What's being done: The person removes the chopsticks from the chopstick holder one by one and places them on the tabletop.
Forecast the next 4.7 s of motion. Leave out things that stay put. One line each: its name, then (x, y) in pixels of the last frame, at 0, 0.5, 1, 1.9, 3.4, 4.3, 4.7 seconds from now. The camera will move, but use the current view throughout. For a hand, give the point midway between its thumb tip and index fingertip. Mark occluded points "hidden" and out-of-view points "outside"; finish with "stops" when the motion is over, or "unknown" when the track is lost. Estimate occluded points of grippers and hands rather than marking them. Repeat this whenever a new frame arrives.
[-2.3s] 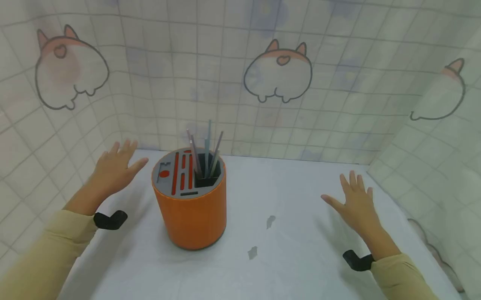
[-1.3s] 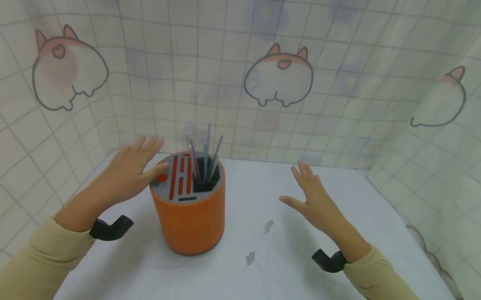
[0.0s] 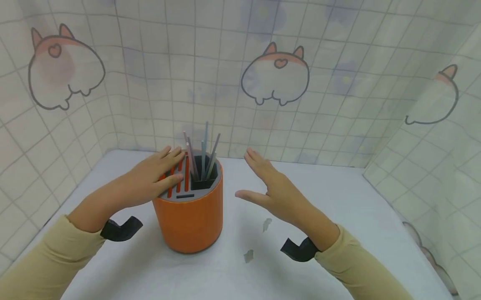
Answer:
pale green chopstick: (210, 167) (210, 167) (210, 167) (234, 139) (242, 216) (239, 230) (238, 232)
right hand: (241, 173) (228, 168) (210, 164) (244, 116) (244, 178) (240, 194) (239, 197)

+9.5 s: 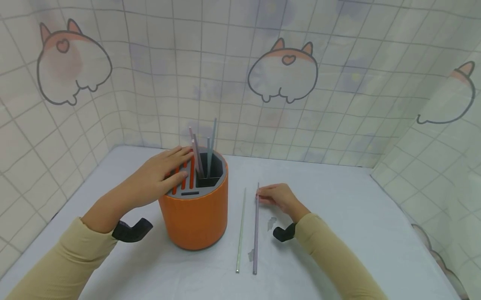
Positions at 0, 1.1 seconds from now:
right hand: (257, 190) (222, 137)

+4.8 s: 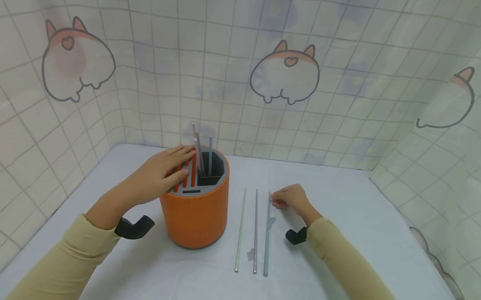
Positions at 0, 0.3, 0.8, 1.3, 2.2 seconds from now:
light blue chopstick: (210, 156) (210, 156) (210, 156) (211, 155) (282, 113)
right hand: (270, 193) (262, 172) (229, 154) (209, 156) (288, 94)

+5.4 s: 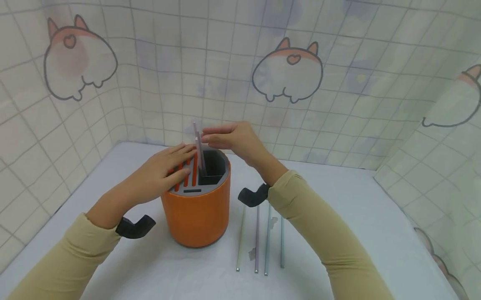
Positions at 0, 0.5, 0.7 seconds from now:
pink chopstick: (198, 146) (199, 145) (207, 136)
right hand: (205, 136) (198, 135) (205, 120)

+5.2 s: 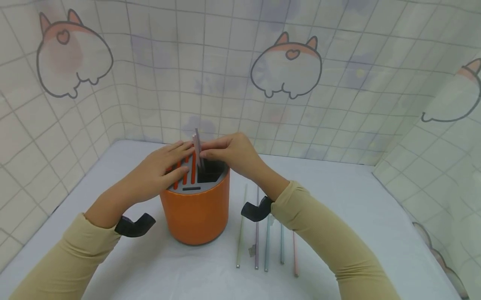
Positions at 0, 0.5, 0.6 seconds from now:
purple chopstick: (200, 150) (221, 127) (228, 122)
right hand: (201, 151) (222, 121) (232, 111)

